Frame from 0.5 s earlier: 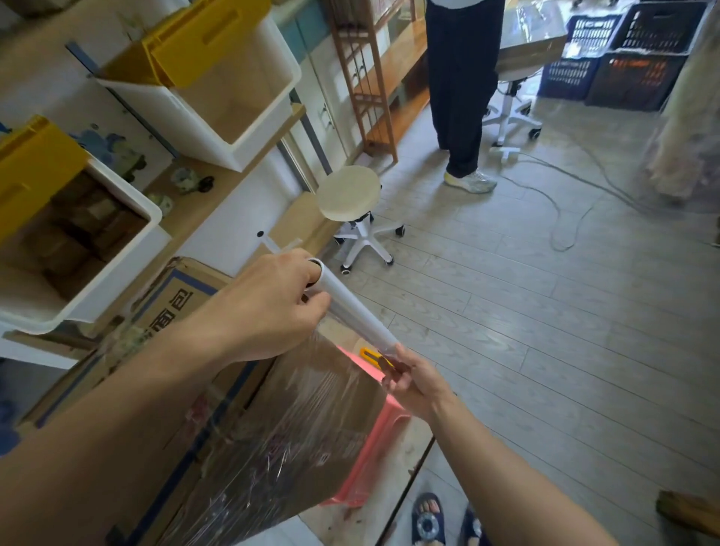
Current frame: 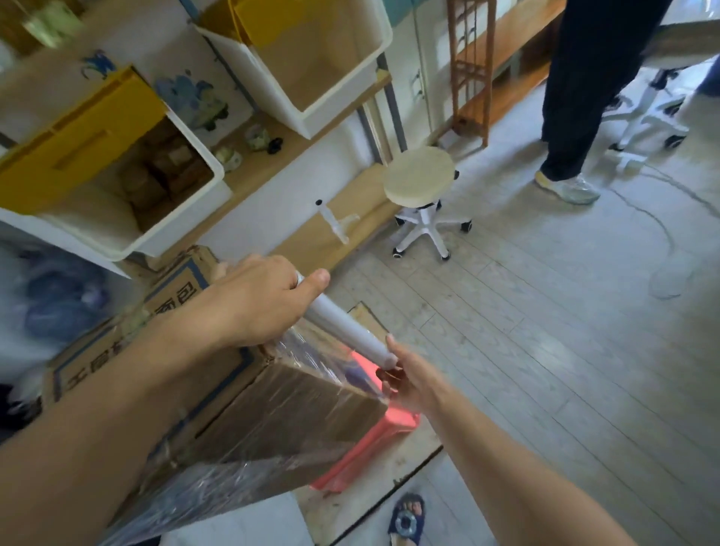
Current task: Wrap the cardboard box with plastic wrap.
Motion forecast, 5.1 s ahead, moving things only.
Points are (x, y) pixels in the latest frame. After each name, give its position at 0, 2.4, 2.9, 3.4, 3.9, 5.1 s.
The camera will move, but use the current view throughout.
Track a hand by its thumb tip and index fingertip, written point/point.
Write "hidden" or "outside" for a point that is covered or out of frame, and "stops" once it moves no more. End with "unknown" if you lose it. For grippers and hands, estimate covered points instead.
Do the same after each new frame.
roll of clear plastic wrap: (341, 324) (272, 282) (259, 234) (261, 233) (280, 276) (267, 274)
left hand: (328, 267)/(294, 309) (229, 225)/(245, 266) (232, 222)/(242, 239) (230, 224)/(219, 227) (349, 308)/(341, 301) (318, 284)/(310, 276)
right hand: (384, 338)/(376, 359) (297, 273)/(310, 292) (307, 291)/(310, 297) (237, 239)/(210, 237) (240, 243)/(232, 244) (224, 232)/(212, 263)

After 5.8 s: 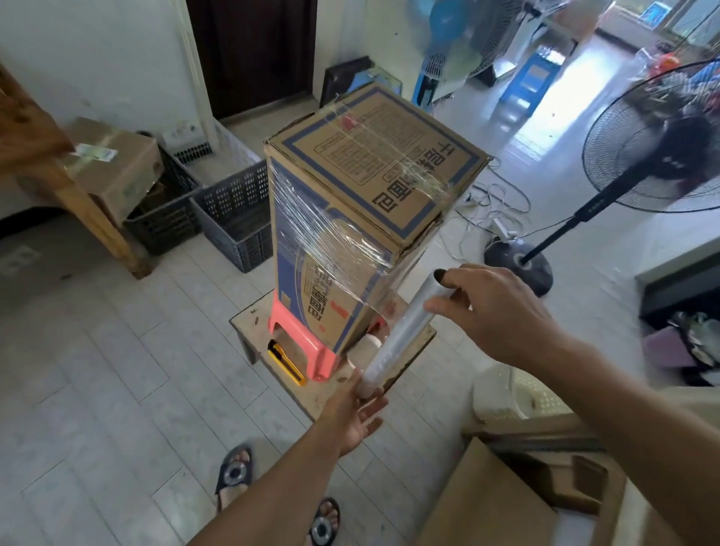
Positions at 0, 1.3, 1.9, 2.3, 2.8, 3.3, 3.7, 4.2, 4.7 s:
roll of clear plastic wrap: (402, 333) (439, 291) (429, 277) (424, 275) (425, 268) (415, 241) (395, 217) (387, 207) (425, 173)
left hand: (361, 368)/(376, 384) (414, 349)/(425, 348) (408, 329)/(422, 328) (405, 315)/(408, 307) (414, 292)/(416, 288) (419, 266)/(415, 255) (406, 245)/(402, 237) (403, 249)/(399, 245) (475, 220)/(458, 216)
right hand: (424, 295)/(436, 299) (470, 263)/(453, 237) (449, 236)/(437, 235) (453, 238)/(452, 238) (465, 247)/(434, 238) (436, 219)/(415, 219) (395, 188)/(373, 190) (381, 166)/(371, 169) (382, 129)/(385, 137)

